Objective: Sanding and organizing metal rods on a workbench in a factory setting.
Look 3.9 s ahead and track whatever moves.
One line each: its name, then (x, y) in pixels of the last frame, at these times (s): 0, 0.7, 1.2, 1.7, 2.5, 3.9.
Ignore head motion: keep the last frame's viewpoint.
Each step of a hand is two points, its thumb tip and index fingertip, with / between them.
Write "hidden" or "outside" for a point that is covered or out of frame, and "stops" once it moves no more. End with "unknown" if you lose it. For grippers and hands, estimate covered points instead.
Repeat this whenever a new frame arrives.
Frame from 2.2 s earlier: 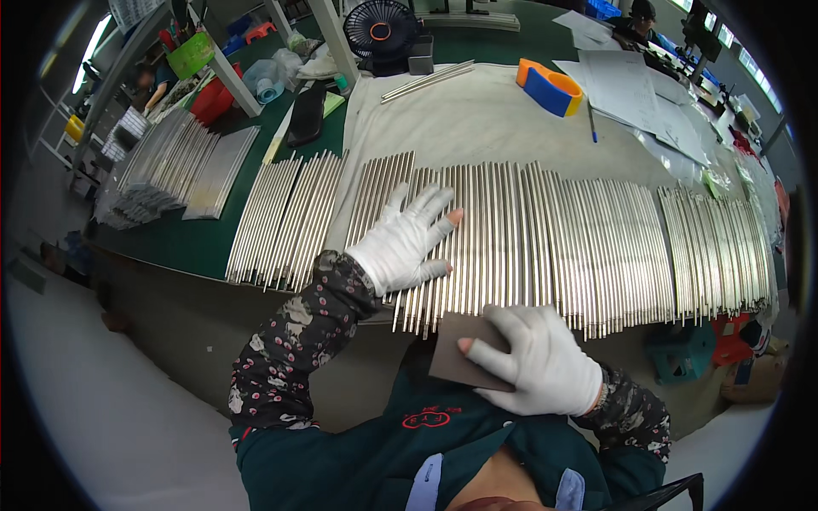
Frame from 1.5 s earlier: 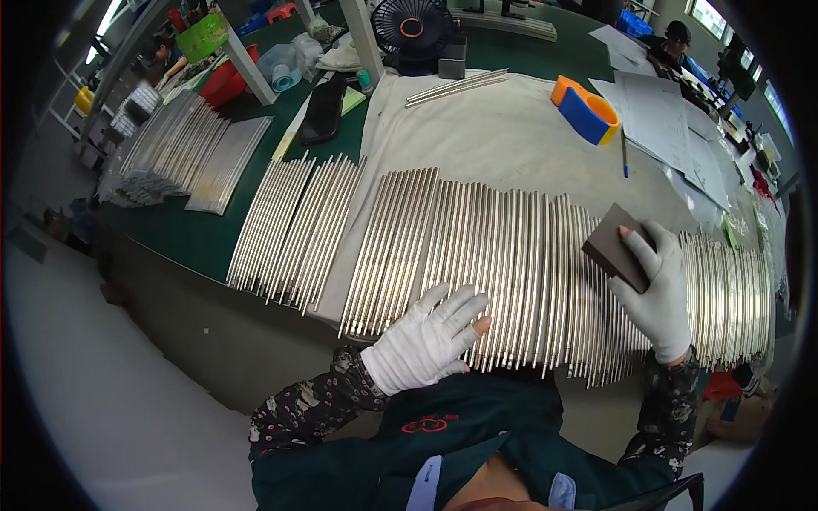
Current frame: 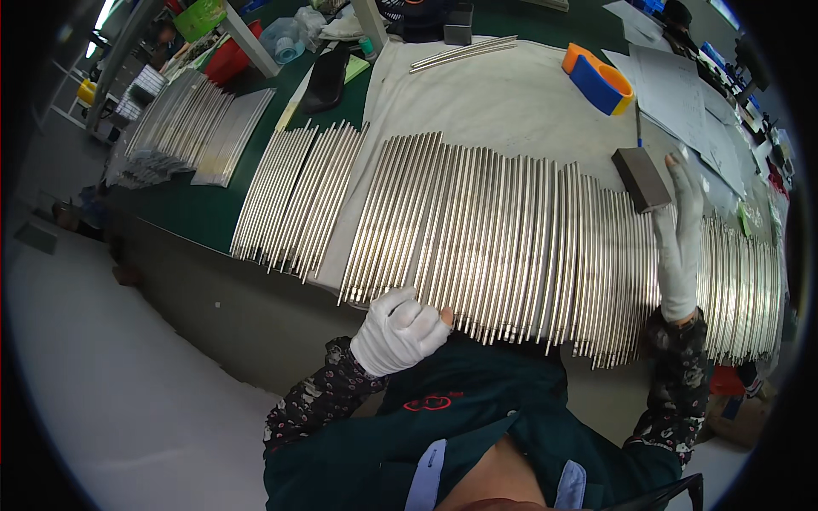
small bunch of metal rods: hidden (445, 232) (450, 238) (476, 256) (541, 272) (536, 267)
left hand: (440, 324)/(447, 315) (437, 324)/(431, 329) (430, 334)/(439, 328) (465, 373)/(452, 373) (471, 343)/(481, 340) (507, 367)/(534, 353)
right hand: (646, 212)/(665, 165) (458, 391)/(445, 369) (473, 304)/(450, 285) (464, 298)/(467, 327) (519, 317)/(507, 326) (523, 323)/(515, 312)

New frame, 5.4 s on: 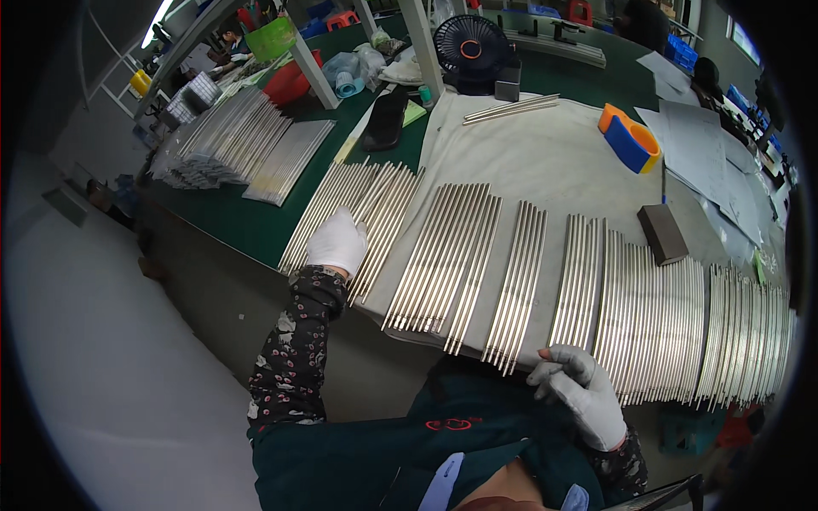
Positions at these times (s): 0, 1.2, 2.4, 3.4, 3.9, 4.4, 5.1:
large bunch of metal rods: hidden hidden hidden (553, 282) (562, 289) (559, 292) (568, 292)
left hand: (361, 226)/(342, 226) (504, 364)/(547, 311) (538, 334)/(540, 328) (541, 342)/(540, 332) (550, 348)/(556, 342) (546, 354)/(553, 350) (567, 354)/(577, 351)
right hand: (551, 379)/(539, 354) (561, 421)/(548, 431) (565, 376)/(545, 403) (554, 378)/(549, 393) (549, 389)/(541, 406) (569, 379)/(554, 405) (574, 381)/(562, 398)

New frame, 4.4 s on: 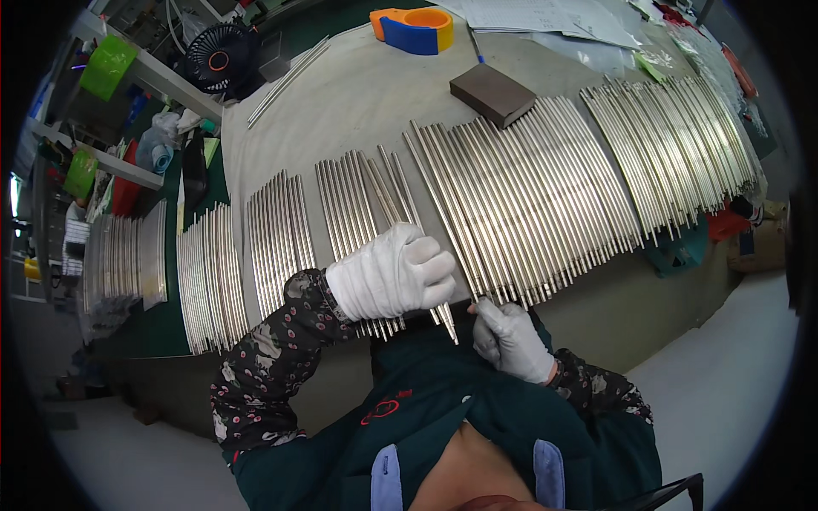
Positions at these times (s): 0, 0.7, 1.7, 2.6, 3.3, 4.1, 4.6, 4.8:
large bunch of metal rods: (401, 225) (412, 219) (415, 216) (428, 216) (438, 215) stops
left hand: (429, 290)/(430, 284) (453, 277)/(459, 270) (457, 283)/(454, 277) (477, 289)/(477, 282) (494, 293)/(502, 287) (487, 298)/(495, 295) (491, 304)/(495, 295) (496, 298)/(505, 292)
right hand: (476, 298)/(478, 330) (485, 295)/(482, 320) (487, 312)/(497, 332) (517, 297)/(520, 320) (516, 313)/(508, 335) (542, 301)/(528, 330) (532, 310)/(535, 322) (522, 332)/(525, 338)

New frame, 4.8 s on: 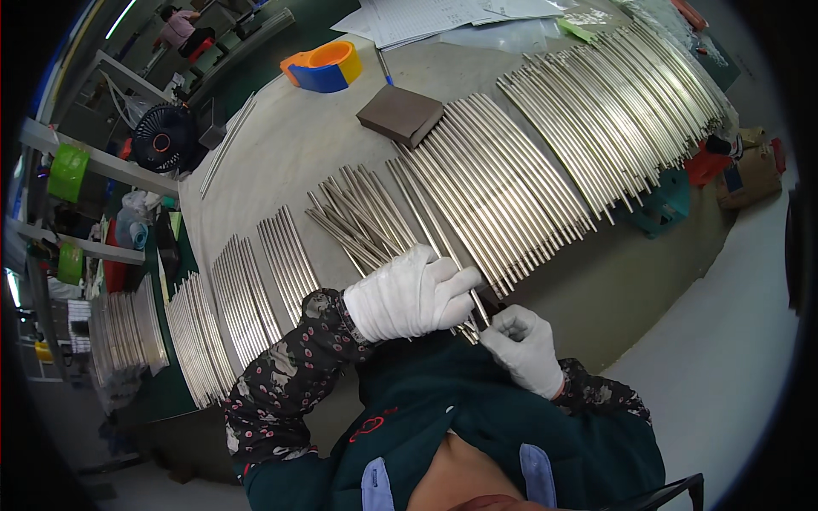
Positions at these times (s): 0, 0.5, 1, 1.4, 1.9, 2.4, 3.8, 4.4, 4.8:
right hand: (478, 333)/(484, 337) (502, 273)/(498, 297) (499, 275)/(495, 291) (480, 289)/(480, 310) (471, 314)/(478, 339) (519, 284)/(507, 316) (480, 335)/(489, 352) (548, 245)/(539, 274) (526, 257)/(517, 280)

